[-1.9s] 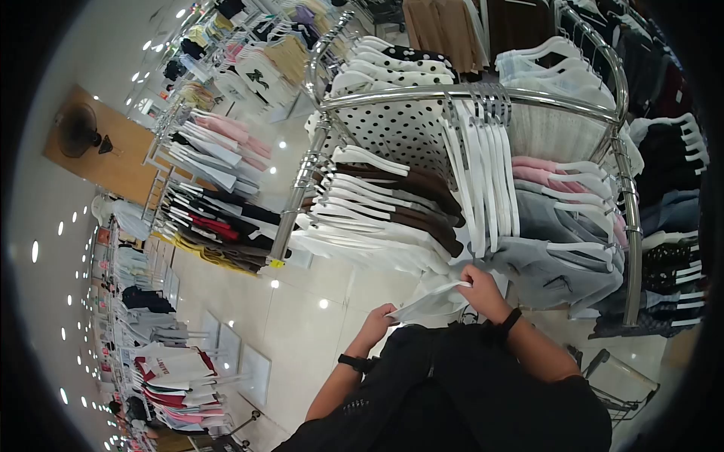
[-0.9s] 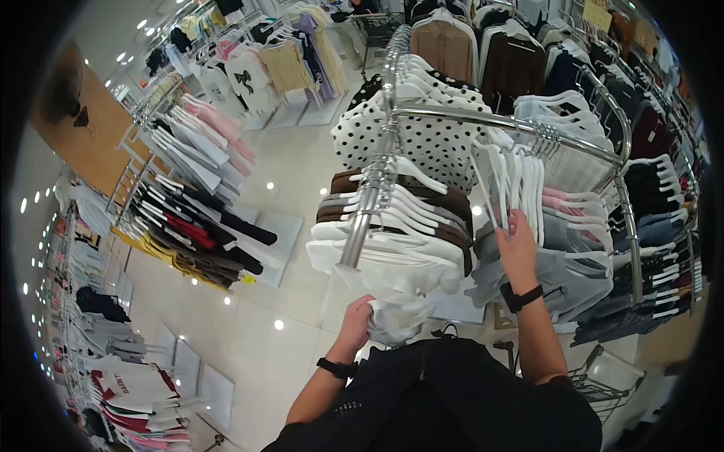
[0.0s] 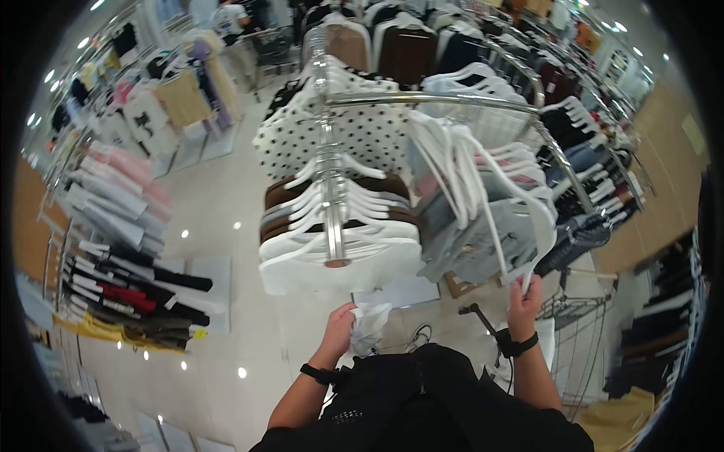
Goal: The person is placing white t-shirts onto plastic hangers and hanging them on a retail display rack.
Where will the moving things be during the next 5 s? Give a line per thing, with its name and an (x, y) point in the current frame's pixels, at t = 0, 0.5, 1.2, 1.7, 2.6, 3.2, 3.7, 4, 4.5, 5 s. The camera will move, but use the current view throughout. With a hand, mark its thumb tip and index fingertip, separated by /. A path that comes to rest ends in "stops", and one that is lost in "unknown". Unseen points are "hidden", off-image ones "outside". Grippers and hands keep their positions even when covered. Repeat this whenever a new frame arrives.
white printed t-shirt: (369, 328) (447, 327) (520, 358) (511, 365) (446, 366) (452, 367) (459, 376) (484, 381) (514, 403) (498, 404)
white plastic hanger: (518, 203) (538, 289) (574, 311) (521, 339) (479, 346) (477, 355) (526, 345) (522, 353) (591, 348) (503, 383)
left hand: (355, 313)/(362, 314) (429, 311)/(437, 305) (505, 356)/(509, 350) (506, 373)/(508, 367) (418, 382)/(416, 378) (435, 351)/(428, 333) (418, 357)/(423, 353) (461, 384)/(468, 383) (505, 396)/(511, 396) (479, 400)/(488, 397)
right hand: (516, 280)/(517, 280) (550, 315)/(544, 318) (593, 327)/(579, 326) (522, 347)/(523, 336) (475, 369)/(483, 348) (479, 373)/(488, 347) (521, 359)/(532, 344) (522, 365)/(529, 352) (607, 357)/(594, 364) (540, 359)/(521, 375)

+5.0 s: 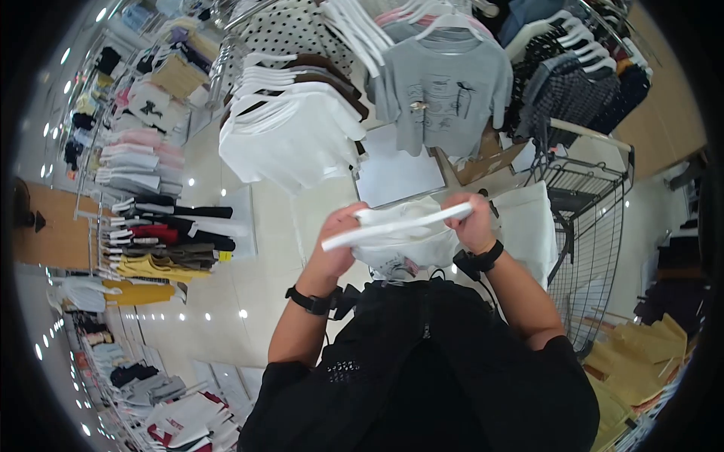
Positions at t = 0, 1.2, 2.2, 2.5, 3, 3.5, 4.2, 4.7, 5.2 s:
white printed t-shirt: (405, 242) (346, 215) (408, 181) (442, 147) (449, 86) (439, 86) (439, 90) (450, 85) (450, 85)
white plastic hanger: (424, 220) (347, 188) (439, 161) (480, 107) (454, 49) (451, 52) (449, 56) (450, 43) (450, 43)
left hand: (357, 220)/(369, 218) (264, 184)/(264, 175) (321, 258)/(323, 260) (322, 234)/(327, 237) (349, 235)/(347, 236) (367, 233)/(365, 238) (368, 215)/(368, 220) (343, 220)/(344, 223) (317, 233)/(319, 236)
right hand: (473, 192)/(454, 215) (338, 186)/(349, 193) (445, 149)/(449, 164) (497, 84)/(499, 101) (466, 14)/(468, 23) (459, 17)/(458, 25) (463, 18)/(463, 14) (391, 65)/(386, 50) (358, 49)/(364, 38)

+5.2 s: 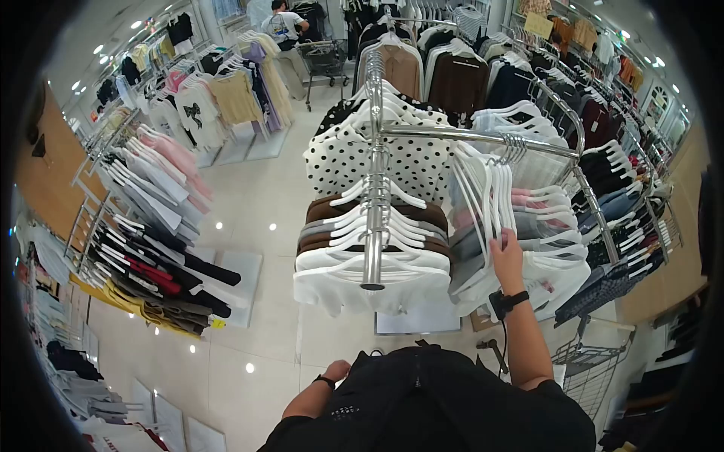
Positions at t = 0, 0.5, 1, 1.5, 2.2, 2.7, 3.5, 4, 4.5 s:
white plastic hanger: (498, 203) (498, 206) (492, 208) (518, 227) (495, 357) (473, 408) (463, 408) (473, 423) (499, 414)
left hand: (351, 367)/(350, 367) (340, 373)/(341, 372) (351, 380)/(353, 379) (367, 367)/(369, 367) (407, 388)/(402, 388) (394, 394)/(393, 395) (352, 413)/(349, 413) (416, 402)/(415, 398) (467, 420)/(456, 421)
right hand: (495, 238)/(504, 227) (475, 241)/(496, 224) (494, 244)/(501, 243) (528, 289)/(530, 287) (498, 374)/(500, 373) (475, 413)/(481, 412) (465, 421)/(473, 420) (489, 425)/(489, 425) (549, 404)/(547, 402)

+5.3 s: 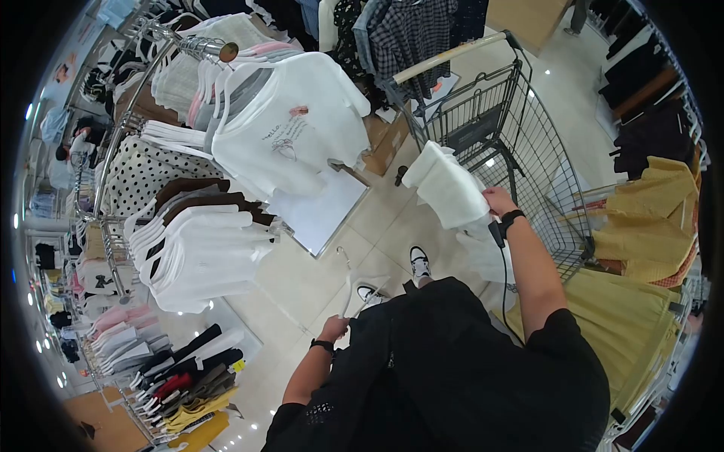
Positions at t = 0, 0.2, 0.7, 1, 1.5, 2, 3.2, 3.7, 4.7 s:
white plastic hanger: (350, 294) (357, 288) (373, 230) hidden hidden hidden (253, 220) (272, 240) (345, 194)
white printed t-shirt: (450, 188) (455, 186) (460, 184) (416, 212) (403, 224) (393, 231) (314, 291) (303, 315) (295, 296)
left hand: (348, 314)/(347, 321) (352, 313)/(347, 318) (361, 274)/(352, 253) (375, 275)/(374, 250) (381, 277)/(381, 255) (375, 275)/(376, 258) (317, 325)/(300, 313) (287, 334)/(284, 323) (251, 294)/(238, 280)
right hand: (480, 188)/(480, 192) (501, 168)/(499, 165) (415, 247)/(416, 245) (375, 304)/(374, 301) (367, 283)/(360, 274) (396, 218)/(397, 205) (298, 312)/(304, 310) (298, 282)/(294, 263) (363, 225)/(363, 180)

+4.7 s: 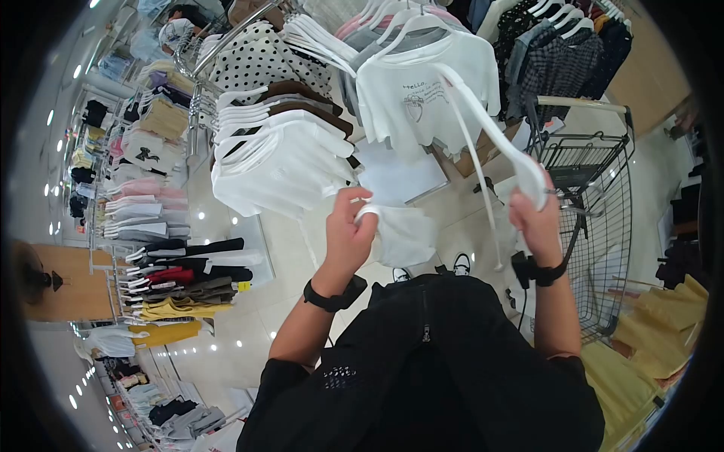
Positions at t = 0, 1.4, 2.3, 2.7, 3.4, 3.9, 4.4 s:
white plastic hanger: (503, 164) (448, 172) (521, 111) (399, 216) (414, 245) (399, 232) (387, 257)
white printed t-shirt: (400, 234) (400, 223) (384, 241) (369, 237) (403, 253) (409, 252) (396, 255)
left hand: (364, 210)/(360, 190) (333, 230)/(342, 231) (337, 211)/(361, 206) (278, 215)/(293, 214) (330, 229)/(328, 231) (349, 251)/(346, 235) (350, 266)/(349, 256)
right hand: (510, 195)/(519, 161) (455, 193)/(461, 171) (531, 123)/(488, 144) (447, 190)/(437, 210) (418, 242)/(428, 245) (396, 230)/(411, 232) (373, 248)/(389, 249)

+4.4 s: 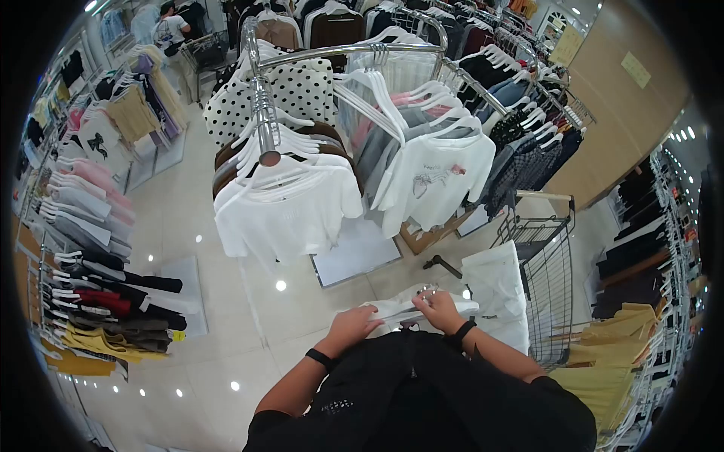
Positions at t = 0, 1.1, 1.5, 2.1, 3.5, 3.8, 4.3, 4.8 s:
white plastic hanger: (416, 310) (479, 186) (476, 146) (458, 147) (449, 146) stops
white printed t-shirt: (402, 313) (450, 228) (456, 179) (438, 187) (440, 176) stops
white plastic hanger: hidden hidden hidden hidden (371, 100) (368, 93) (393, 152) (408, 216)
left hand: (381, 319)/(374, 310) (394, 213)/(397, 212) (354, 296)/(353, 300) (355, 286)/(356, 289) (317, 320)/(319, 322) (320, 337)/(322, 338) (331, 282)/(333, 285) (337, 274)/(337, 274)
right hand: (413, 299)/(419, 302) (498, 168)/(497, 177) (494, 129)/(491, 140) (480, 133)/(476, 137) (384, 118)/(389, 111) (382, 112)/(383, 113) (414, 165)/(415, 163) (427, 222)/(428, 222)

